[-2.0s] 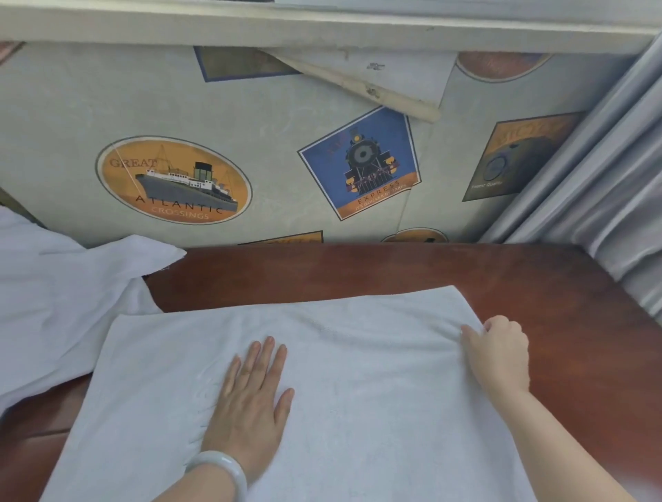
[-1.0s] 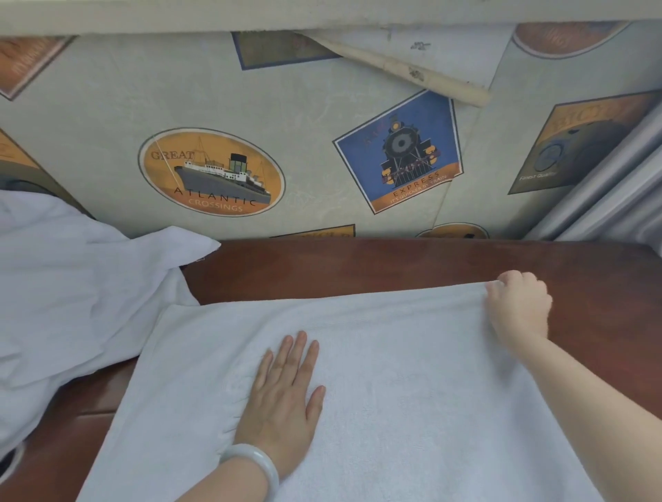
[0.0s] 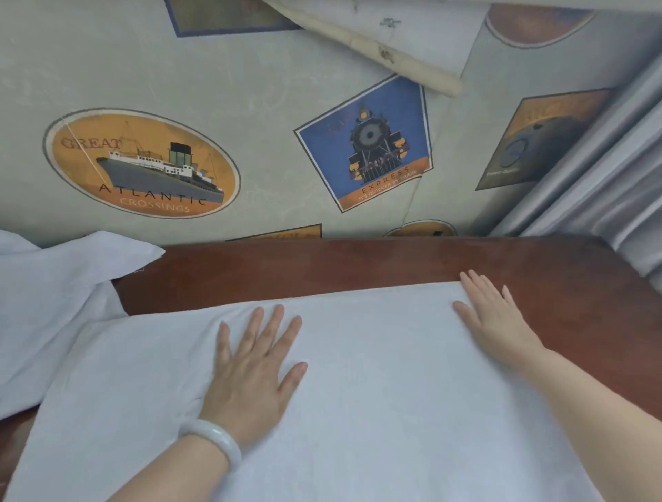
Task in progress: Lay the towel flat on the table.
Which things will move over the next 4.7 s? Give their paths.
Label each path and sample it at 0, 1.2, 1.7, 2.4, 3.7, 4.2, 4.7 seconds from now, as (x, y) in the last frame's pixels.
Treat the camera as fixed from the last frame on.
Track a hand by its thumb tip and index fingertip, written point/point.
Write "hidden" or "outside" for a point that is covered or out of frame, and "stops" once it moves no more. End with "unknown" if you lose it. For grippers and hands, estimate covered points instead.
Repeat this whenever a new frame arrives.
white embossed towel: (310, 414) outside outside outside outside (314, 444) outside
left hand: (299, 367)/(293, 331) (491, 455)/(481, 395) outside outside outside/(172, 467) (213, 409)/(199, 352) outside
right hand: (457, 301)/(463, 276) outside outside outside (374, 469)/(387, 401) (365, 362)/(380, 320) outside/(358, 478)

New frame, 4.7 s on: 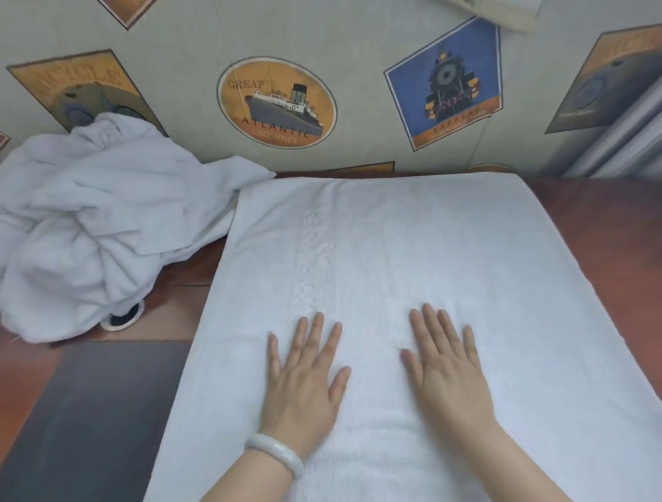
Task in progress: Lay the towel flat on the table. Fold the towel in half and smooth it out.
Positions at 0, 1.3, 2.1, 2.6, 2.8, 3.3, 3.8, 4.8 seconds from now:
white embossed towel: (398, 321) (398, 428) (388, 464) (395, 422) (392, 416) (406, 421) (418, 418) (431, 446)
left hand: (345, 370)/(336, 332) outside outside outside outside outside outside (195, 438)/(229, 424)
right hand: (407, 351)/(417, 316) outside outside outside outside outside outside outside

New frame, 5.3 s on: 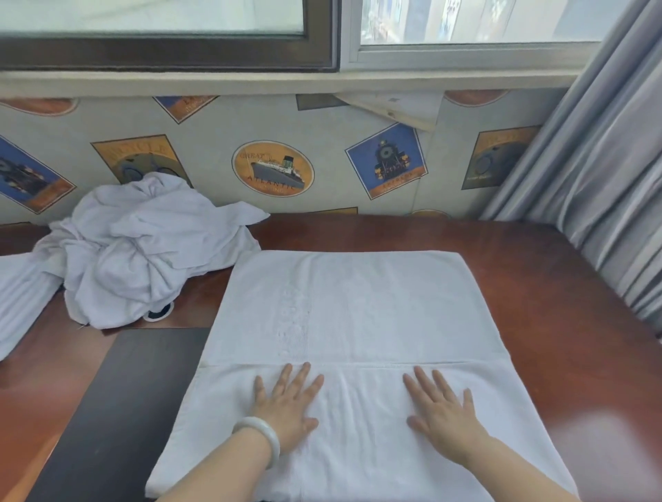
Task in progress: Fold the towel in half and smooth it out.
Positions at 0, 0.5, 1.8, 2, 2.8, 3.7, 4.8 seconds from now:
white embossed towel: (357, 357) (352, 358) (361, 293) (360, 296) (355, 387) (354, 393) (360, 385)
left hand: (314, 415)/(320, 373) (267, 379)/(261, 356) (263, 255)/(258, 254) (259, 263)/(254, 259) (283, 392)/(280, 369) (355, 349)/(356, 346) (345, 331)/(342, 336)
right hand: (410, 411)/(406, 369) (479, 382)/(480, 360) (451, 263)/(456, 257) (455, 262)/(460, 262) (413, 384)/(413, 359) (486, 336)/(490, 348) (490, 338)/(492, 341)

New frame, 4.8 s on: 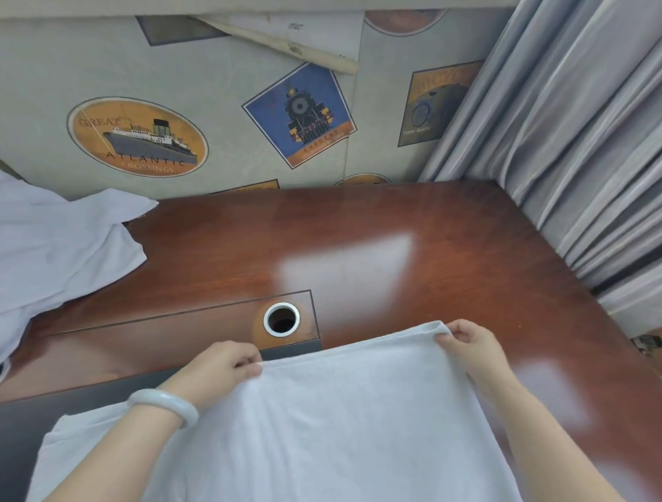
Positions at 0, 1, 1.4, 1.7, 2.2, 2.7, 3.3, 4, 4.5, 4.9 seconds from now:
white embossed towel: (284, 440) (280, 447) (285, 451) (288, 437) (271, 438) (276, 439) (281, 447) (287, 495) outside (269, 469)
left hand: (261, 367)/(255, 377) (300, 414)/(304, 375) (227, 446)/(237, 424) (114, 462)/(78, 443) (73, 451)/(84, 414) (75, 414)/(80, 410) (167, 465)/(153, 426) (163, 464)/(150, 425) outside/(172, 490) outside/(194, 467)
right hand: (437, 340)/(439, 344) (402, 365)/(409, 339) (264, 404)/(272, 374) (246, 414)/(257, 379) (254, 423)/(261, 377) (255, 422)/(261, 378) (256, 422)/(261, 377) (358, 441)/(366, 394) outside/(436, 487) (408, 481)/(415, 426)

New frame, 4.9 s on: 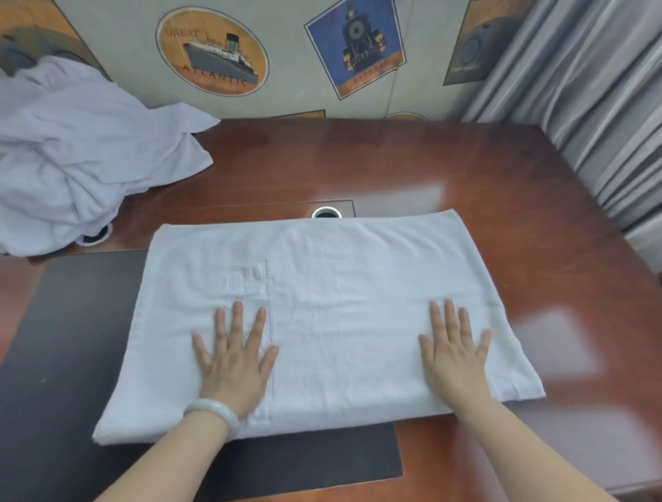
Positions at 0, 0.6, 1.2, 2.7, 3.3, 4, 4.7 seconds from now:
white embossed towel: (316, 316) (313, 296) (314, 294) (315, 302) (321, 299) (322, 303) (340, 302)
left hand: (271, 341)/(257, 308) (297, 421)/(311, 385) (297, 378)/(308, 375) (413, 322)/(398, 296) (414, 324)/(407, 296) (412, 322)/(403, 295) (273, 359)/(266, 330)
right hand: (428, 337)/(437, 305) (522, 361)/(521, 348) (518, 334)/(513, 342) (483, 277)/(483, 270) (456, 209)/(464, 203) (495, 285)/(516, 270) (311, 331)/(312, 295)

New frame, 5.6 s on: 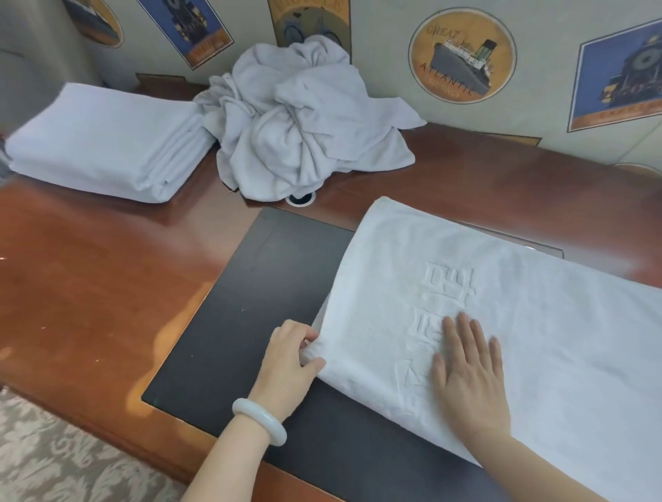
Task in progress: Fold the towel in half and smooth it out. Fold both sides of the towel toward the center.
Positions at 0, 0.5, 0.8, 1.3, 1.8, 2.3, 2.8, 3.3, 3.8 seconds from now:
white embossed towel: (522, 357) (520, 354) (521, 356) (522, 358) (522, 352) (518, 354) (523, 341) (520, 347) (526, 359)
left hand: (319, 359)/(319, 340) (314, 339)/(307, 330) (301, 355)/(291, 340) (341, 305)/(332, 271) (396, 254)/(390, 226) (403, 223)/(391, 200) (404, 251)/(398, 222) (401, 258)/(394, 223) (334, 316)/(331, 306)
right hand: (443, 355)/(453, 321) (443, 356)/(453, 321) (443, 356)/(452, 319) (442, 355)/(451, 319) (436, 358)/(449, 324) (434, 358)/(449, 323) (446, 314)/(454, 301) (458, 272)/(475, 245) (463, 333)/(462, 308)

